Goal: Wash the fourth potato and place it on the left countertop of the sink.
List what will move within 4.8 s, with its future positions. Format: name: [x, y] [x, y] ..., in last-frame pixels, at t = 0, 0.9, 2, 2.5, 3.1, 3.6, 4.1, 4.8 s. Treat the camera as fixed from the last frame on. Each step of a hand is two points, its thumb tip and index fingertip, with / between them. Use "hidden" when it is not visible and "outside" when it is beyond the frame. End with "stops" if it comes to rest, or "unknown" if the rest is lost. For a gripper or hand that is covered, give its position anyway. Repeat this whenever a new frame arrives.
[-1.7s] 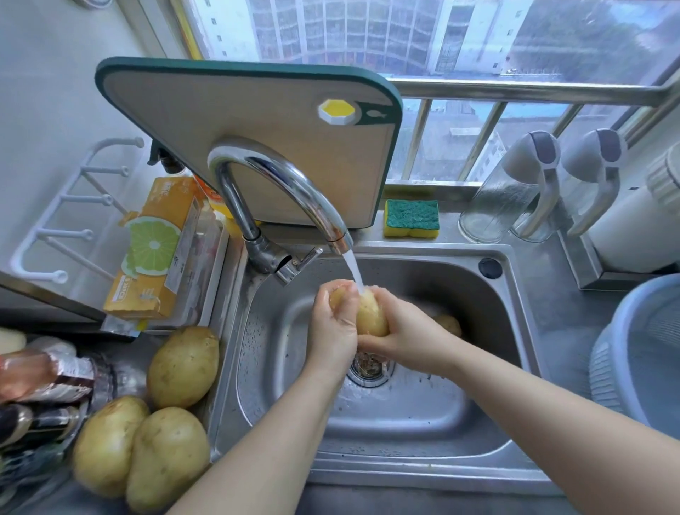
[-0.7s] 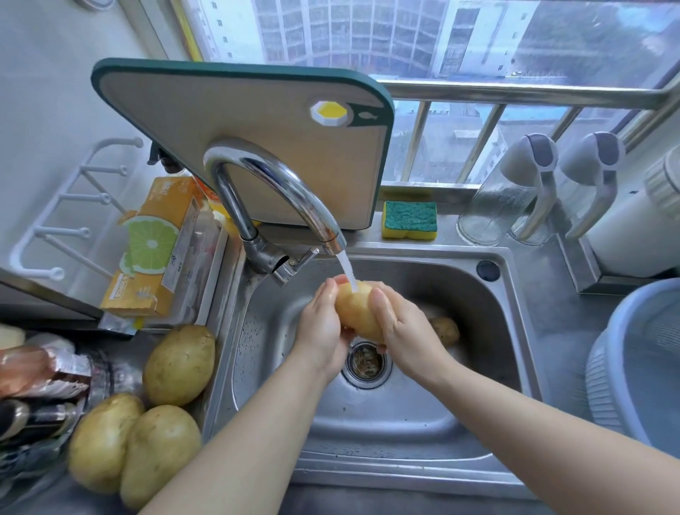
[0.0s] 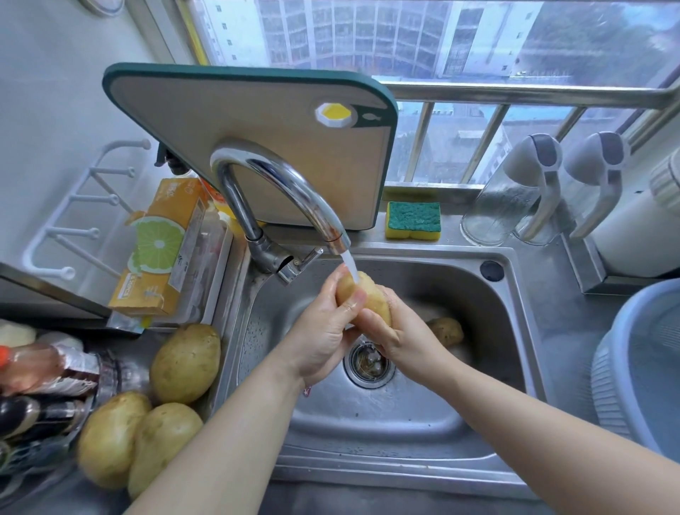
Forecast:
small oblong yellow potato: [364, 301] [353, 305] [361, 299] [361, 294] [375, 297] [384, 301] [354, 283] [364, 303]
left hand: [365, 291]/[365, 266] [326, 275]/[337, 280] [327, 279]/[345, 271] [324, 274]/[347, 273] [354, 280]/[352, 273] [372, 274]/[375, 283] [333, 254]/[323, 258] [344, 276]/[355, 269]
right hand: [350, 304]/[348, 293] [361, 279]/[355, 290] [383, 275]/[365, 288] [373, 278]/[367, 279] [389, 269]/[373, 285] [392, 278]/[376, 291] [360, 258]/[349, 274] [354, 316]/[363, 281]

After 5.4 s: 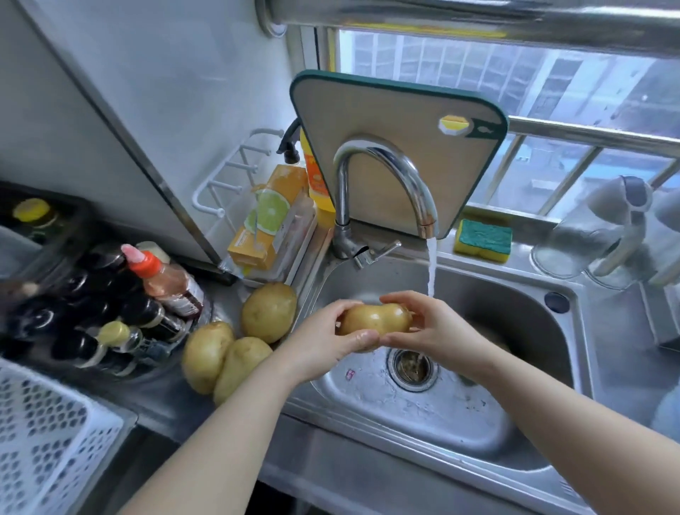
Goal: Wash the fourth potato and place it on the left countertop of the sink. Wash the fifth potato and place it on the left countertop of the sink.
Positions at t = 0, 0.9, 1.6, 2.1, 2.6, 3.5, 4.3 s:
small oblong yellow potato: [375, 321] [251, 318] [240, 321] stops
plump yellow-brown potato: [478, 362] [478, 362] [472, 354] [473, 353] [438, 334] [438, 333] [425, 333]
left hand: [379, 333]/[368, 302] [240, 320]/[236, 293] [420, 348]/[426, 337] [407, 345]/[413, 339] [414, 316]/[422, 321] [410, 308]/[425, 319] [407, 310]/[423, 323]
right hand: [376, 343]/[376, 303] [244, 316]/[263, 301] [477, 371]/[471, 353] [486, 365]/[471, 341] [418, 331]/[422, 341] [421, 319]/[440, 313] [428, 320]/[431, 310]

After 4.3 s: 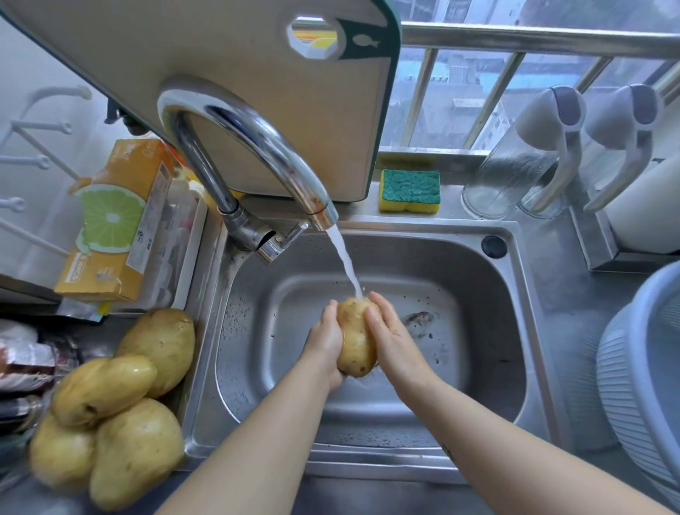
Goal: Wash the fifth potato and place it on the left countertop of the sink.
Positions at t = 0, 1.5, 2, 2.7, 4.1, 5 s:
plump yellow-brown potato: [356, 337] [366, 338] [365, 333] [358, 333] [346, 331] [363, 317]
left hand: [337, 297]/[358, 308] [370, 309]/[366, 291] [370, 292]/[379, 294] [341, 292]/[355, 299] [361, 317]/[345, 300] [332, 281]/[340, 296]
right hand: [362, 307]/[365, 290] [374, 291]/[355, 292] [375, 288]/[354, 295] [368, 285]/[346, 298] [367, 289]/[351, 300] [362, 289]/[364, 280]

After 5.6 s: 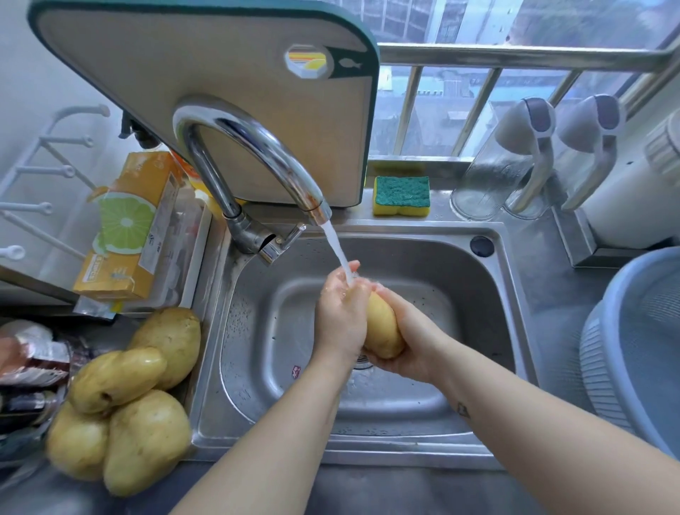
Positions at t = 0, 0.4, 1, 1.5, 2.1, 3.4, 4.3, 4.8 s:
plump yellow-brown potato: [379, 325] [365, 308] [369, 305] [373, 302] [363, 299] [344, 319] stops
left hand: [367, 282]/[367, 264] [337, 276]/[347, 267] [341, 277]/[357, 271] [343, 271]/[357, 272] [347, 273]/[364, 276] [372, 333]/[371, 319] [372, 336]/[368, 322] [370, 339]/[363, 321]
right hand: [368, 286]/[356, 304] [374, 277]/[365, 290] [384, 273]/[379, 278] [381, 274]/[381, 271] [370, 254]/[363, 273] [322, 285]/[326, 282] [326, 295]/[323, 283] [335, 273]/[326, 278]

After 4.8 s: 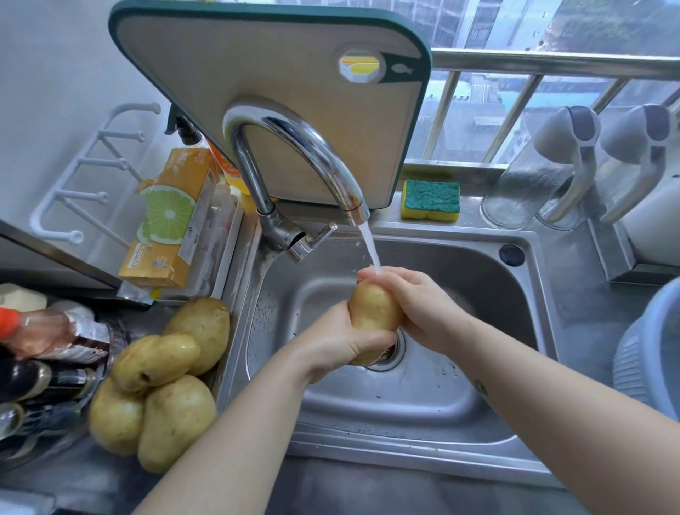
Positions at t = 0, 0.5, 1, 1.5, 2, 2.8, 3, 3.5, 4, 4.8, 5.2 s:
plump yellow-brown potato: [373, 321] [373, 313] [360, 308] [369, 305] [377, 301] [373, 310] [372, 315] [360, 305] [361, 304] [362, 300] [372, 307]
left hand: [397, 341]/[390, 323] [381, 331]/[359, 295] [383, 334]/[354, 286] [397, 322]/[362, 281] [390, 323]/[363, 271] [400, 334]/[367, 280] [389, 301]/[379, 306] [381, 318]/[357, 288] [386, 315]/[361, 289] [387, 313]/[365, 287] [391, 331]/[366, 280]
right hand: [364, 274]/[355, 277] [343, 291]/[353, 289] [367, 278]/[347, 271] [364, 272]/[357, 274] [356, 279]/[365, 269] [385, 262]/[365, 280] [386, 260]/[363, 275] [362, 282]/[354, 272] [356, 270]/[352, 275] [356, 288]/[352, 272] [358, 274]/[364, 282]

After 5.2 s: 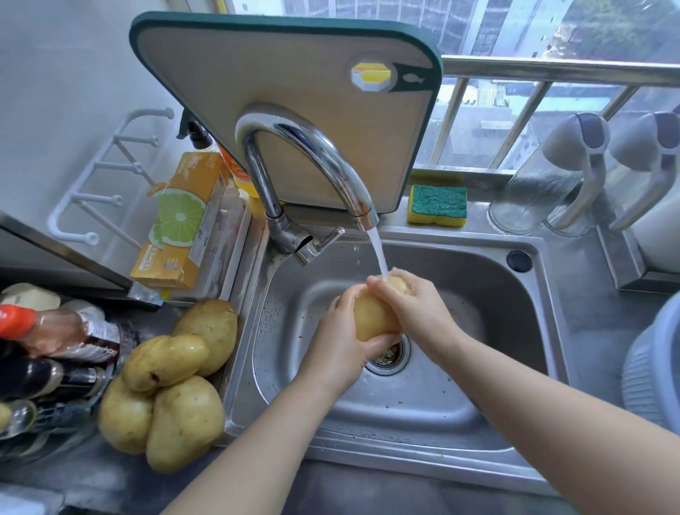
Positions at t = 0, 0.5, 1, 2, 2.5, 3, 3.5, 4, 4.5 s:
plump yellow-brown potato: [378, 311] [384, 311] [382, 309] [386, 308] [404, 302] [357, 299] [394, 297] [394, 293] [364, 300]
left hand: [397, 335]/[373, 284] [391, 336]/[365, 276] [397, 338]/[387, 302] [406, 309]/[387, 279] [388, 265]/[403, 276] [333, 261]/[341, 262] [367, 264]/[383, 259] [377, 271]/[389, 267] [346, 266]/[351, 270]
right hand: [365, 278]/[371, 286] [384, 273]/[371, 283] [367, 308]/[374, 277] [389, 271]/[375, 294] [401, 310]/[393, 284] [376, 258]/[358, 274] [404, 269]/[397, 268] [418, 248]/[406, 251] [368, 256]/[359, 270]

